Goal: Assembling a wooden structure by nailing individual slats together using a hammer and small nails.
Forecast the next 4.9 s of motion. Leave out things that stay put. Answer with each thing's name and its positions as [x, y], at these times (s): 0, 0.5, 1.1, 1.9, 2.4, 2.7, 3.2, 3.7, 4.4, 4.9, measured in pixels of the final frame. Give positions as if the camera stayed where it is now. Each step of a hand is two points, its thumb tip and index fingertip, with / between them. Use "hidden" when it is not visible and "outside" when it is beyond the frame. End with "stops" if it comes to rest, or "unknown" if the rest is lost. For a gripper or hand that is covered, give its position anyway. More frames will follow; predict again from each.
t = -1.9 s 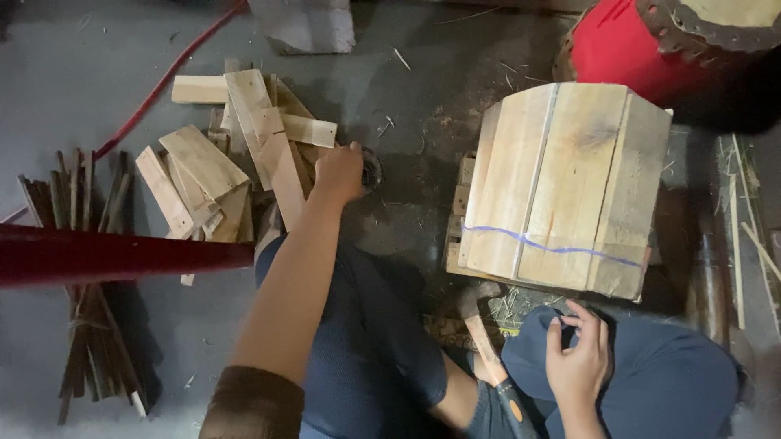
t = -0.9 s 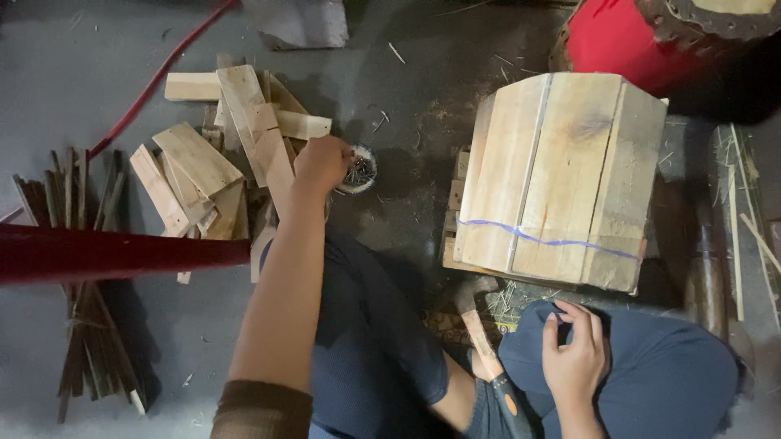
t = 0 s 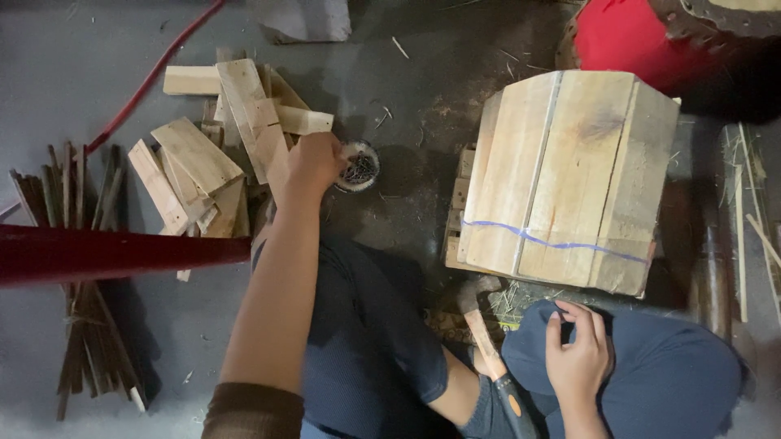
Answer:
small blue-rimmed bowl of nails: [355, 167] [359, 167] [432, 333] [564, 411] [566, 412] [568, 414] [569, 412] [569, 422] [569, 414] [563, 412]
left hand: [343, 164]/[339, 161] [337, 169]/[328, 159] [397, 339]/[397, 331] [528, 406]/[518, 406] [529, 410]/[520, 408] [530, 411]/[524, 409] [530, 411]/[522, 409] [536, 420]/[532, 426] [529, 410]/[520, 413] [524, 409]/[515, 412]
right hand: [559, 318]/[558, 305] [561, 320]/[559, 307] [575, 334]/[576, 322] [567, 432]/[589, 391] [608, 425]/[611, 405] [610, 416]/[607, 411] outside/[617, 409] [556, 434]/[582, 413] [585, 431]/[584, 414] outside/[602, 431]

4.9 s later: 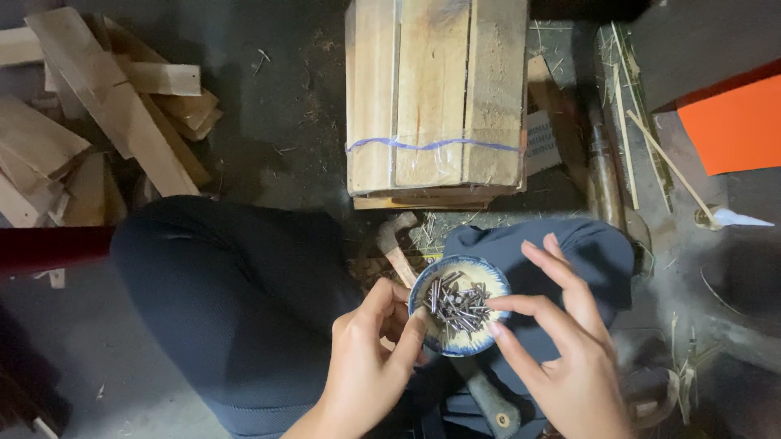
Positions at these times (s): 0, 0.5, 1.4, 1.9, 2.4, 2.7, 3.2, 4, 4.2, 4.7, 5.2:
small blue-rimmed bowl of nails: [459, 306] [458, 310] [464, 312] [464, 314] [461, 318] [457, 317] [361, 287] [263, 123] stops
small metal nail: hidden hidden hidden hidden [488, 307] [503, 292] [520, 283] [481, 262] [476, 255] [440, 270] [423, 287]
left hand: [424, 314]/[415, 318] [423, 318]/[418, 320] [427, 316]/[421, 320] [429, 318]/[422, 321] [425, 321]/[419, 327] [419, 321]/[413, 325] [318, 303]/[313, 296] [239, 131]/[235, 119] [219, 110]/[192, 103] [402, 306]/[409, 279] [432, 295]/[430, 280]
right hand: [499, 321]/[490, 311] [487, 317]/[477, 308] [490, 324]/[501, 324] [502, 324]/[507, 325] [495, 308]/[496, 310] [515, 296]/[506, 298] [526, 293]/[523, 296] [483, 267]/[485, 266] [481, 264]/[477, 262] [450, 275]/[455, 276] [428, 290]/[432, 291]

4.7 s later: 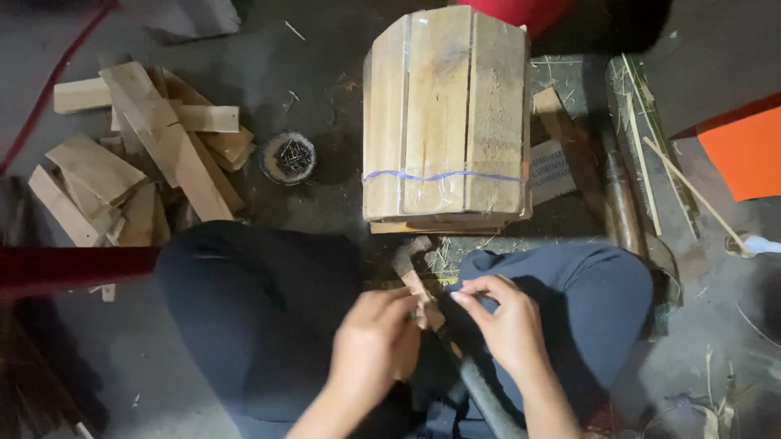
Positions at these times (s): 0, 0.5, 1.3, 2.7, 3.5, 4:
claw hammer with black grip: [456, 351] [456, 351] [456, 361] [496, 346] stops
small metal nail: [450, 290] [433, 306] [422, 257] hidden hidden hidden
left hand: [411, 323]/[418, 297] [442, 314]/[440, 300] [420, 257]/[425, 247] [418, 227]/[424, 238] [419, 226]/[406, 251] [419, 228]/[406, 252]
right hand: [460, 295]/[465, 296] [438, 310]/[443, 310] [403, 303]/[415, 300] [456, 306]/[477, 323] stops

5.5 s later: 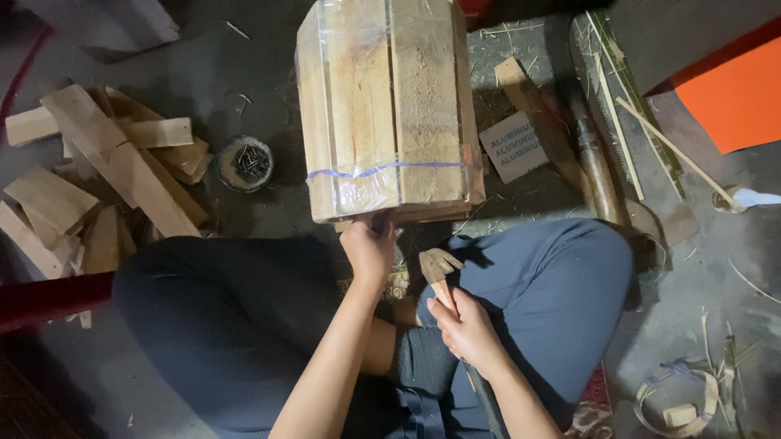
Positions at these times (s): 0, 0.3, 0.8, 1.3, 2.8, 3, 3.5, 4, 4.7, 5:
claw hammer with black grip: [466, 345] [466, 346] [455, 318] [440, 309] stops
left hand: [391, 213]/[387, 220] [395, 223]/[386, 219] [404, 224]/[389, 234] [413, 221]/[396, 235] [407, 220]/[391, 231] stops
right hand: [429, 301]/[452, 316] [430, 301]/[453, 317] [440, 271]/[433, 293] [422, 244]/[416, 267] [424, 239]/[421, 263] stops

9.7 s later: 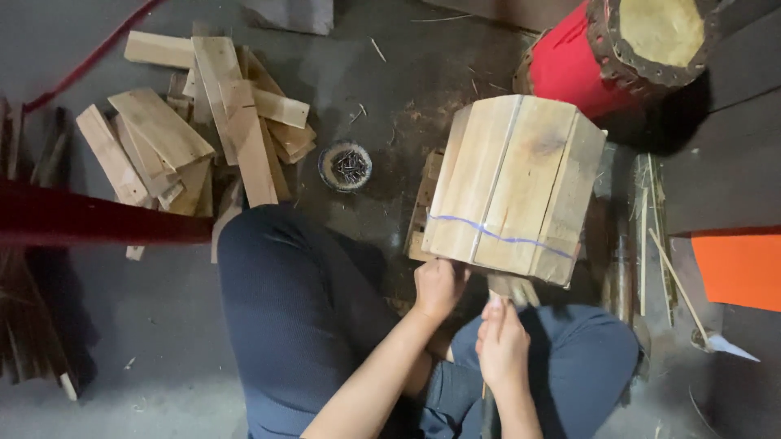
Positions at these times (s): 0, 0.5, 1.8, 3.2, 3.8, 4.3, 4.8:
claw hammer with black grip: [494, 365] [496, 365] [500, 388] [499, 361] [500, 358] [499, 359] [504, 364]
left hand: [465, 267]/[447, 273] [465, 269]/[449, 268] [452, 280]/[453, 280] [463, 292]/[471, 270] stops
right hand: [499, 303]/[483, 321] [504, 305]/[487, 325] [497, 338]/[487, 361] [502, 298]/[488, 321] [506, 295]/[490, 318] [504, 296]/[488, 320] [514, 307]/[496, 329]

